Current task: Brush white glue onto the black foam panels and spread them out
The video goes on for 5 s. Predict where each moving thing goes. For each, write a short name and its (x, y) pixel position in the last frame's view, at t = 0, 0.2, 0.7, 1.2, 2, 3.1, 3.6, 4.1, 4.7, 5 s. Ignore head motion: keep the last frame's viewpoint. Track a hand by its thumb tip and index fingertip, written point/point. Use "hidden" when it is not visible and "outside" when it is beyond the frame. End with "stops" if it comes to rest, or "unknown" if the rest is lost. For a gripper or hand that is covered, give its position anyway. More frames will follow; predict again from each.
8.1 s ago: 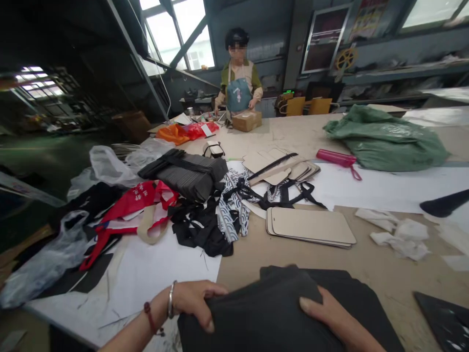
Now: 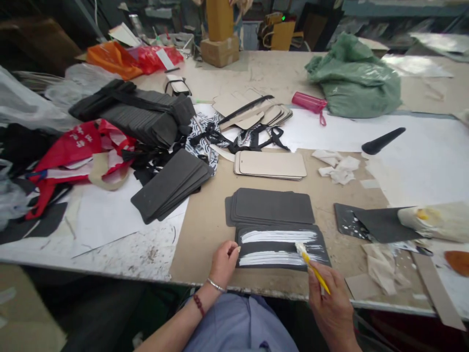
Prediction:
yellow-handled glue brush: (312, 267) (292, 261) (305, 257) (341, 246) (367, 283) (347, 268) hidden hidden (258, 194) (300, 198)
black foam panel: (282, 248) (282, 248) (282, 248) (282, 248) (282, 248) (280, 250) (269, 230) (232, 161) stops
left hand: (238, 248)/(239, 251) (236, 247)/(236, 251) (235, 249)/(234, 253) (237, 250)/(233, 253) (237, 249)/(234, 253) (236, 250)/(235, 255) (228, 227)/(227, 232) (210, 174)/(208, 177) (243, 224)/(247, 218) (242, 223)/(247, 217)
right hand: (311, 275)/(308, 264) (296, 268)/(291, 260) (315, 263)/(308, 258) (353, 248)/(345, 245) (370, 285)/(361, 283) (353, 271)/(344, 268) unknown

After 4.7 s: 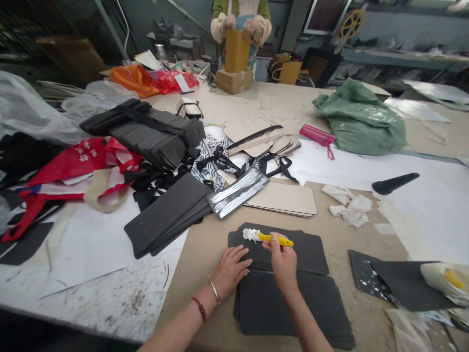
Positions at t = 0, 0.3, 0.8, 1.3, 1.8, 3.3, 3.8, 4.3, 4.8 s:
yellow-handled glue brush: (267, 239) (313, 247) (289, 262) (315, 263) (343, 264) (265, 230) (270, 253) (332, 273) (316, 284)
left hand: (246, 270)/(252, 262) (246, 269)/(252, 262) (237, 263)/(246, 257) (232, 266)/(245, 261) (231, 268)/(246, 262) (235, 268)/(244, 261) (236, 267)/(246, 262) (239, 267)/(246, 264) (243, 245)/(247, 239)
right hand: (275, 235)/(272, 235) (318, 245)/(316, 247) (297, 262)/(293, 259) unknown

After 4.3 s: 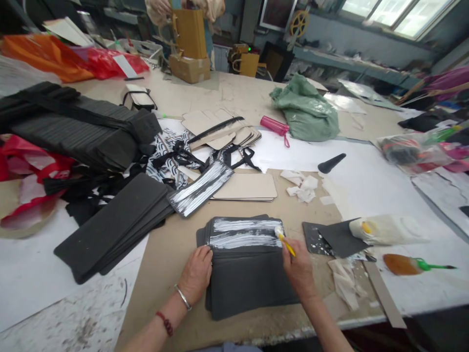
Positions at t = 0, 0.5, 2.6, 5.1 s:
yellow-handled glue brush: (286, 243) (273, 256) (273, 252) hidden
black foam panel: (246, 233) (249, 233) (139, 280) (137, 265)
left hand: (207, 260)/(214, 255) (211, 237)/(215, 231) (67, 330)/(74, 321) (212, 252)/(219, 246)
right hand: (288, 245)/(285, 240) (272, 262)/(269, 254) (275, 256)/(273, 248) unknown

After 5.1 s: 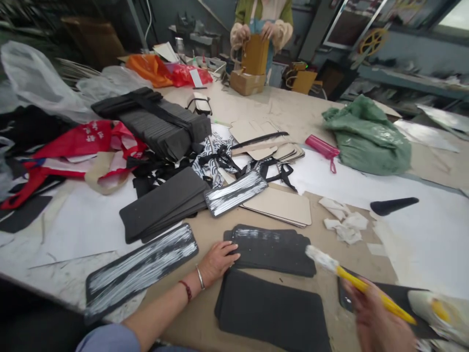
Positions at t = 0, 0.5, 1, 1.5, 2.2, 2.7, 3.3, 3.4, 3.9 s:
yellow-handled glue brush: hidden (273, 241) (337, 259) (371, 304) (261, 268) (338, 289) (327, 268) (320, 262) (293, 262)

